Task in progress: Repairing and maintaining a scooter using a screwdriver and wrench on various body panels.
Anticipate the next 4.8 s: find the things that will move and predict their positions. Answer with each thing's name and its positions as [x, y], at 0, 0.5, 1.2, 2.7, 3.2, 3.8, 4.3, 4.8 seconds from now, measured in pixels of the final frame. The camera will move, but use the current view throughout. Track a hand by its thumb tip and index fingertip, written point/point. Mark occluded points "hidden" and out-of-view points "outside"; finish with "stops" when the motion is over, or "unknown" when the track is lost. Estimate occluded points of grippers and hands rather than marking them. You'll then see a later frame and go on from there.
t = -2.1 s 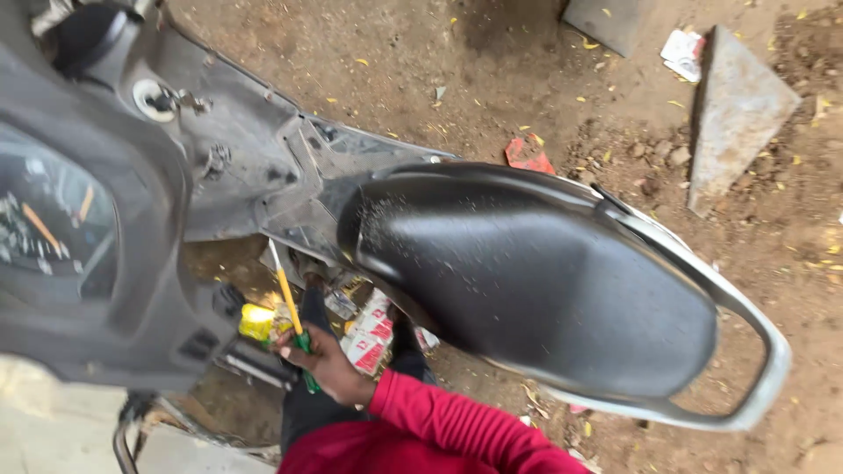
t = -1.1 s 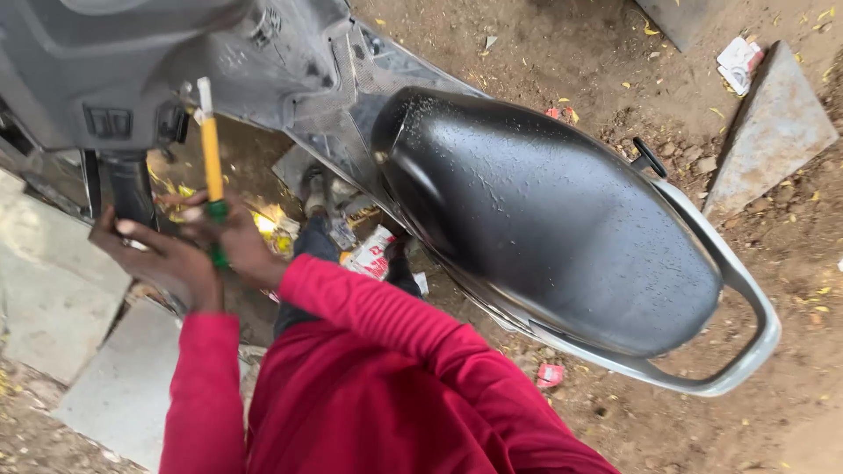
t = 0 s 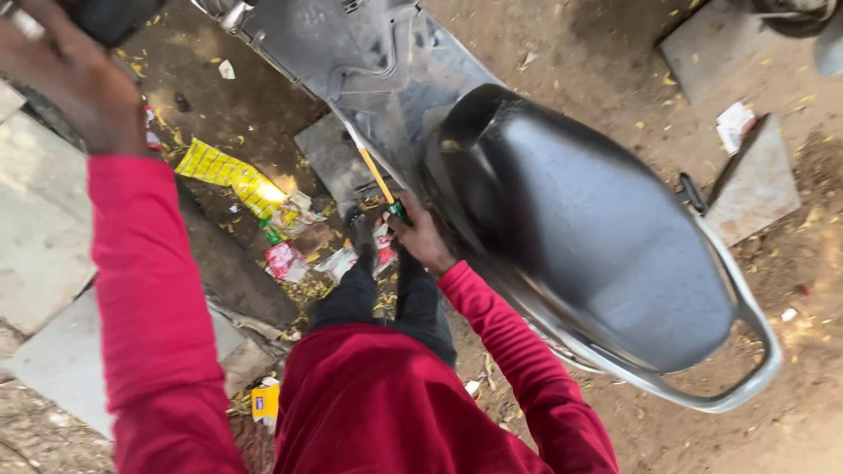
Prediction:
yellow screwdriver with green handle: [381, 182] [333, 147] [327, 119] [366, 117] [319, 98] [281, 81] [284, 88] [282, 94]
small silver open-ended wrench: [26, 24] [214, 92] [213, 89] [191, 90] [215, 59] hidden hidden hidden
grey scooter handlebar with speedometer: [99, 11] outside outside outside outside outside outside hidden
left hand: [33, 35]/[15, 14] [246, 61]/[205, 29] [243, 48]/[214, 37] [206, 64]/[189, 51] [237, 60]/[216, 50] [229, 43]/[223, 52] [238, 68]/[215, 61] [236, 64]/[219, 50]
right hand: [387, 220]/[383, 200] [353, 183]/[355, 158] [348, 157]/[348, 130] [384, 153]/[387, 127] [348, 128]/[337, 104] [308, 109]/[304, 88] [308, 117]/[302, 97] [304, 117]/[299, 99]

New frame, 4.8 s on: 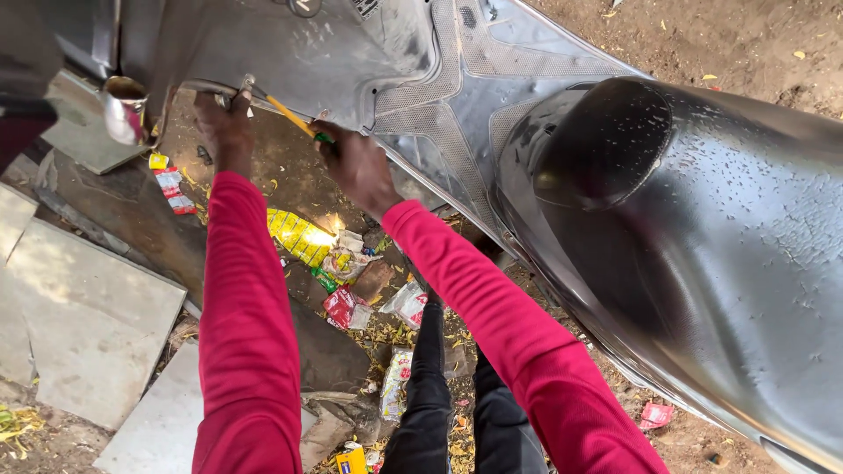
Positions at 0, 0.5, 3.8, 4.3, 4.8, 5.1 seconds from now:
yellow screwdriver with green handle: [298, 121] [299, 117] [378, 130] [373, 130] [433, 249] [506, 286]
small silver open-ended wrench: hidden [227, 99] hidden hidden hidden [321, 214]
right hand: [327, 142]/[317, 120] [320, 139]/[313, 124] [393, 159]/[392, 140] [391, 153]/[384, 140] [440, 266]/[432, 262] [506, 316]/[504, 304]

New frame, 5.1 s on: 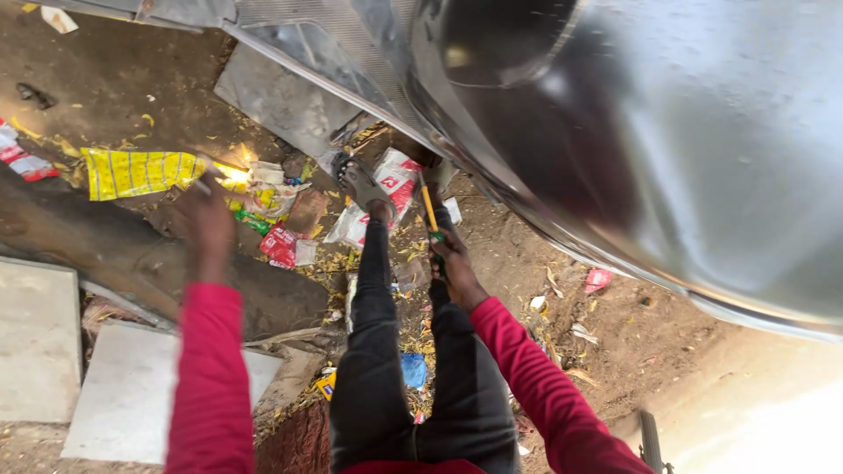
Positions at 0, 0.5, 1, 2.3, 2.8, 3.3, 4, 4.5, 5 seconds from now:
yellow screwdriver with green handle: [429, 213] [449, 239] [449, 243] [391, 254] [351, 263] stops
small silver open-ended wrench: [202, 187] [421, 282] [443, 270] [430, 222] [432, 166] [428, 147] [427, 169] [437, 142] [428, 133]
left hand: [215, 176]/[213, 191] [410, 243]/[432, 252] [418, 245]/[435, 243] [399, 228]/[380, 217] [362, 251]/[369, 245] [370, 247]/[376, 241] stops
right hand: [434, 244]/[433, 232] [458, 280]/[453, 267] [465, 289]/[462, 271] [436, 247]/[430, 245] [430, 178]/[428, 173] [418, 157]/[416, 156] [431, 166]/[433, 159] [438, 138]/[439, 131] [436, 128]/[431, 124]

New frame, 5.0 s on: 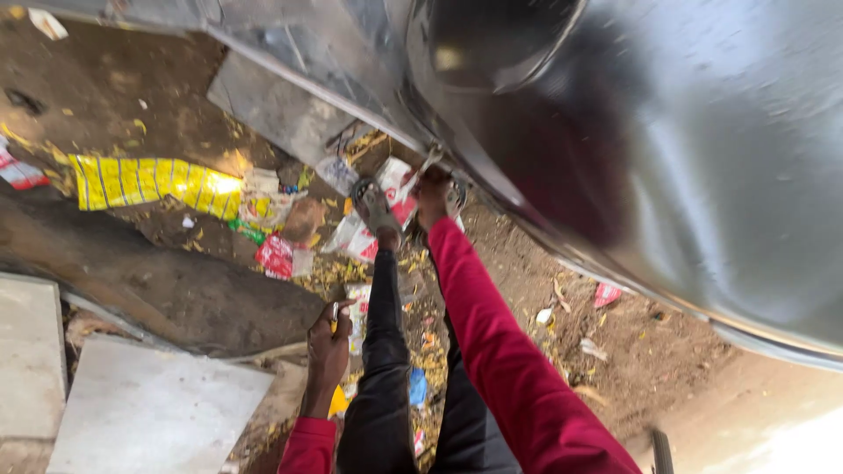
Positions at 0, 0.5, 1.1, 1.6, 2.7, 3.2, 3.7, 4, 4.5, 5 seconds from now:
yellow screwdriver with green handle: [335, 327] [339, 313] [359, 259] [514, 290] [309, 350] outside outside outside hidden hidden
small silver open-ended wrench: [418, 175] [343, 277] [340, 298] [336, 333] [186, 399] outside outside outside outside outside
left hand: [345, 307]/[353, 303] [333, 275]/[344, 269] [344, 247]/[356, 227] [351, 337]/[348, 296] [183, 397]/[194, 372] outside/[50, 455] outside outside outside outside
right hand: [425, 170]/[421, 166] [348, 287]/[343, 274] [391, 361]/[381, 345] [532, 316]/[527, 317] [338, 401]/[313, 354] outside outside outside unknown

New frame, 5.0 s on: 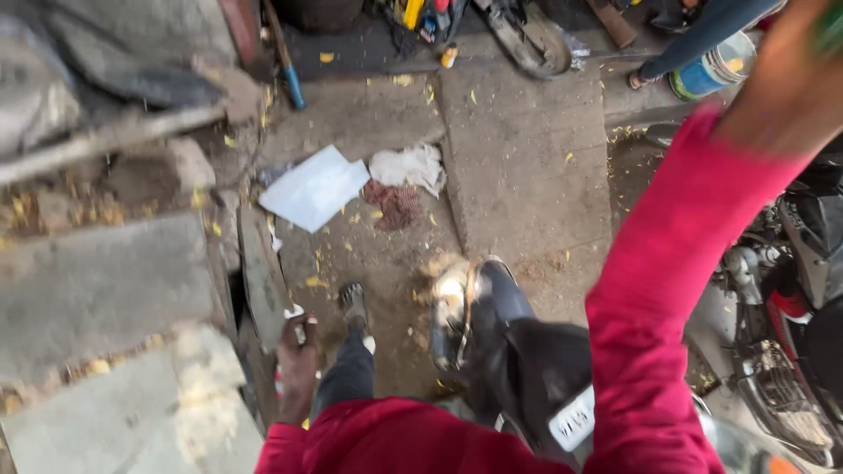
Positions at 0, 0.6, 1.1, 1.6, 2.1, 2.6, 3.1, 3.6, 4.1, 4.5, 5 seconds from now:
yellow screwdriver with green handle: hidden [539, 229] [499, 202] [485, 172] [483, 163] [474, 155] [470, 165] [463, 195] [457, 201] [452, 230] [438, 183]
small silver open-ended wrench: [298, 327] [347, 246] [373, 218] [382, 197] [385, 150] [387, 149] [382, 158] [384, 160] [387, 162] [379, 166] [378, 147]
left hand: [311, 318]/[310, 315] [361, 246]/[361, 245] [388, 217]/[385, 220] [395, 194]/[393, 190] [396, 153]/[385, 138] [391, 153]/[389, 143] [392, 160]/[394, 155] [395, 157]/[397, 165] [395, 160]/[398, 168] [391, 157]/[392, 169] [385, 145]/[389, 153]

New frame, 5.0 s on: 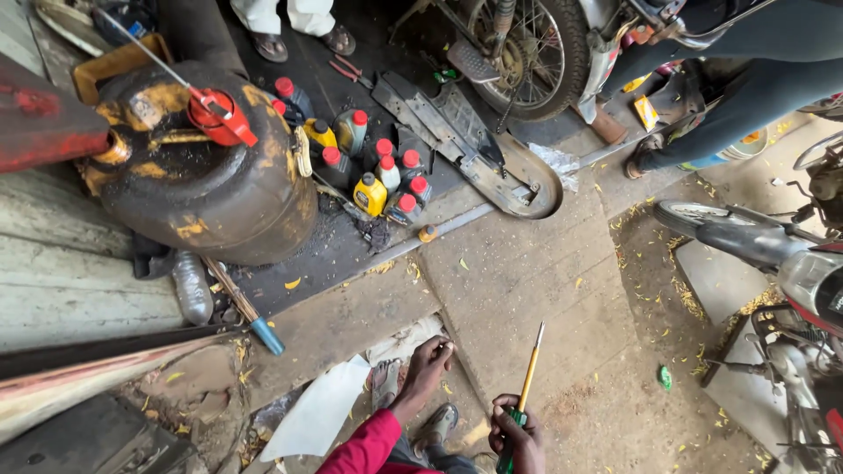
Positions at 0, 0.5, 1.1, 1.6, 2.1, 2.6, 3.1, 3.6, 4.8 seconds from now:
yellow screwdriver with green handle: [523, 398] [520, 394] [514, 404] [518, 399] [515, 405] [508, 405] [500, 409] [494, 410] [494, 412]
small silver open-ended wrench: [444, 349] [444, 346] [436, 347] [432, 342] [431, 346] [428, 351] stops
left hand: [451, 346]/[457, 352] [448, 343]/[456, 350] [442, 346]/[448, 353] [440, 337]/[444, 344] [438, 344]/[444, 348] [435, 349]/[440, 355] stops
right hand: [500, 409]/[498, 402] [495, 405]/[494, 399] [488, 411]/[488, 404] [490, 409]/[491, 404] [487, 417]/[487, 411] [481, 420]/[481, 414] [473, 422]/[473, 416] [466, 424]/[465, 418] [466, 426]/[466, 420]

